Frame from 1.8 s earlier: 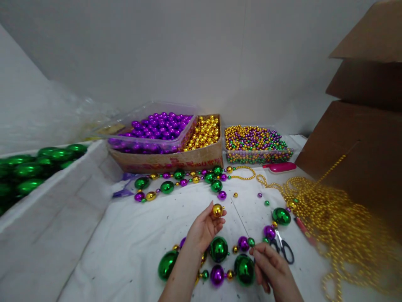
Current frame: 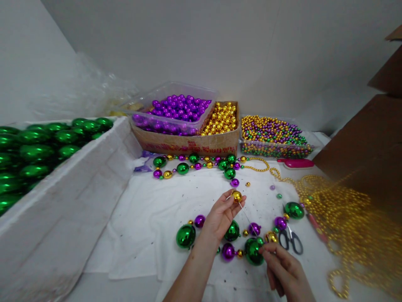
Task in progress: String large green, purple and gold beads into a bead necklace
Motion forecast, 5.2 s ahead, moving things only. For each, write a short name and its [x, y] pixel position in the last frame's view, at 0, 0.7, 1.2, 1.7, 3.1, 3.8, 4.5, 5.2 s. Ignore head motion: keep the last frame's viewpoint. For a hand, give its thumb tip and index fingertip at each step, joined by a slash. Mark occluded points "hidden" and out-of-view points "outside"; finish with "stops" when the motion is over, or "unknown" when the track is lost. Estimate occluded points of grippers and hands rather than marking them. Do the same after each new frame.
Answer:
long beading needle: [248, 221] [247, 210] [258, 185] [385, 154] [266, 211] [270, 199] [269, 204] [265, 207]
small green bead: [259, 245] [257, 226] hidden hidden [238, 219] stops
medium gold bead: [236, 196] [251, 214] [259, 218] hidden [247, 228] stops
small purple bead: [273, 187] [273, 187] [273, 187] [273, 187] [250, 187] [268, 199] [276, 224] [273, 227]
medium purple bead: [235, 183] [235, 183] [235, 183] [235, 183] [235, 183] [235, 183] [237, 188] [239, 192]
left hand: [234, 199]/[235, 192] [246, 204]/[250, 204] [256, 173]/[266, 174] [259, 222]/[261, 227] [250, 184]/[253, 184] [266, 196]/[266, 196] [241, 191]/[243, 185] [238, 187]/[242, 188]
right hand: [265, 249]/[260, 255] [258, 231]/[258, 231] [265, 203]/[263, 206] [345, 197]/[339, 202] [282, 235]/[273, 237] [280, 222]/[273, 225] [280, 229]/[276, 237] [278, 233]/[274, 239]

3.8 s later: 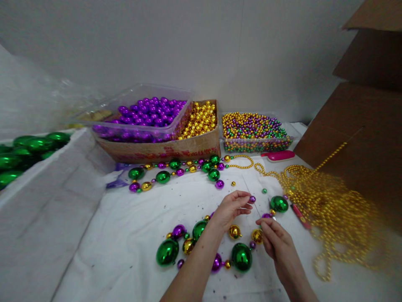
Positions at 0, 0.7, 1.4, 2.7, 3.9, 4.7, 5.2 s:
long beading needle: [252, 200] [252, 204] [249, 208] [259, 202] [239, 230] [236, 231] [236, 227]
small purple bead: [252, 199] [261, 224] [258, 227] [267, 230] [251, 249] [250, 253] [248, 248]
medium purple bead: [219, 184] [222, 191] [222, 196] [235, 203] stops
large green bead: [214, 174] [214, 174] [214, 174] [212, 171] [218, 200] [215, 198] [223, 204]
left hand: [248, 197]/[249, 196] [226, 194]/[227, 188] [220, 191]/[225, 192] [221, 181]/[220, 172] [213, 199]/[216, 197] [215, 202]/[212, 191] [225, 214]/[210, 190]
right hand: [262, 222]/[257, 225] [264, 230]/[261, 238] [262, 234]/[259, 240] [272, 230]/[266, 235] [257, 257]/[254, 264] [256, 263]/[254, 270] [249, 255]/[249, 262]

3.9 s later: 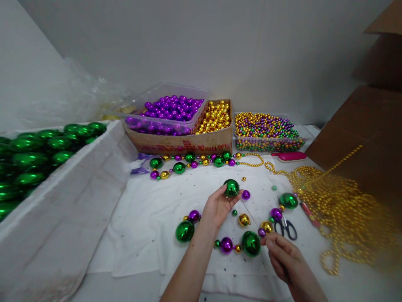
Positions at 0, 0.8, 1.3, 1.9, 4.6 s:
long beading needle: [251, 216] [247, 216] [248, 213] [245, 189] hidden
small purple bead: [261, 232] [260, 236] [258, 231] [257, 214] hidden
large green bead: [231, 189] [229, 187] [235, 192] [251, 200] [243, 215]
left hand: [227, 186]/[230, 185] [230, 189]/[226, 180] [239, 199]/[224, 179] [248, 194]/[251, 188] [249, 222]/[250, 216]
right hand: [267, 238]/[263, 246] [266, 243]/[262, 251] [260, 237]/[258, 245] [256, 217]/[257, 219] outside

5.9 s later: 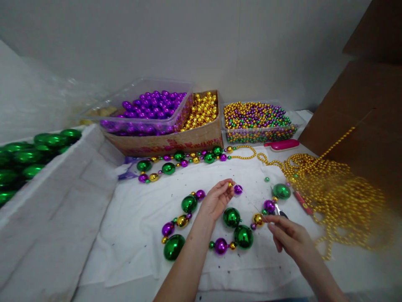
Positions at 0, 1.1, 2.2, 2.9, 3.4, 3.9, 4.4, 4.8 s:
long beading needle: [253, 205] [257, 190] [250, 205] [250, 211] [243, 208] [245, 209] [237, 201] [241, 193]
medium purple bead: [238, 190] hidden [229, 181] [217, 176] [219, 180] [222, 181] [222, 182] [239, 192]
small gold bead: [230, 185] [270, 212] [265, 223] [264, 231] [259, 230] [260, 229] [250, 216] [252, 212]
left hand: [230, 185]/[231, 182] [247, 196]/[248, 189] [227, 181]/[229, 177] [211, 175]/[216, 172] [216, 180]/[219, 176] [219, 182]/[222, 176] [222, 185]/[223, 175] [240, 198]/[241, 187]
right hand: [268, 222]/[263, 220] [271, 217]/[270, 224] [268, 227]/[268, 236] [265, 229]/[265, 238] [261, 230]/[259, 237] [262, 230]/[261, 236] [252, 222]/[250, 228] [255, 219]/[253, 222]

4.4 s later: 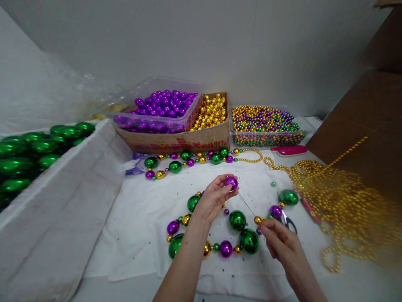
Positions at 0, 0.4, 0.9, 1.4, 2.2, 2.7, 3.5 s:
long beading needle: [246, 203] [250, 196] [287, 203] [267, 199] [250, 202] [229, 182] [236, 181]
medium purple bead: [231, 183] [249, 195] [290, 205] [269, 206] [255, 211] [242, 195] [238, 199]
small gold bead: [258, 220] [260, 216] [295, 219] [277, 219] [264, 223] [250, 201] [243, 204]
small green bead: [273, 185] [273, 185] [275, 180] [250, 176] [241, 187] [234, 187] [239, 199]
left hand: [232, 186]/[233, 177] [250, 201]/[251, 190] [277, 184]/[281, 180] [250, 177]/[253, 174] [242, 189]/[242, 181] [223, 176]/[224, 177] [228, 167]/[228, 169]
right hand: [260, 226]/[258, 232] [264, 223]/[260, 226] [299, 224]/[295, 230] [281, 224]/[276, 231] [267, 229]/[265, 234] [252, 208]/[249, 193] [241, 191]/[240, 195]

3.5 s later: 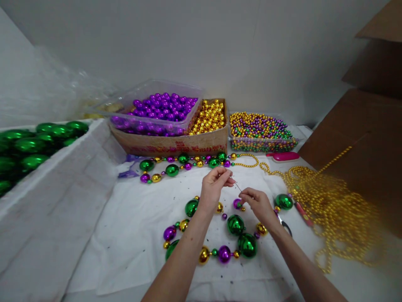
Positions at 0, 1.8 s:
right hand: [240, 195]/[240, 199] [302, 162]/[304, 162]

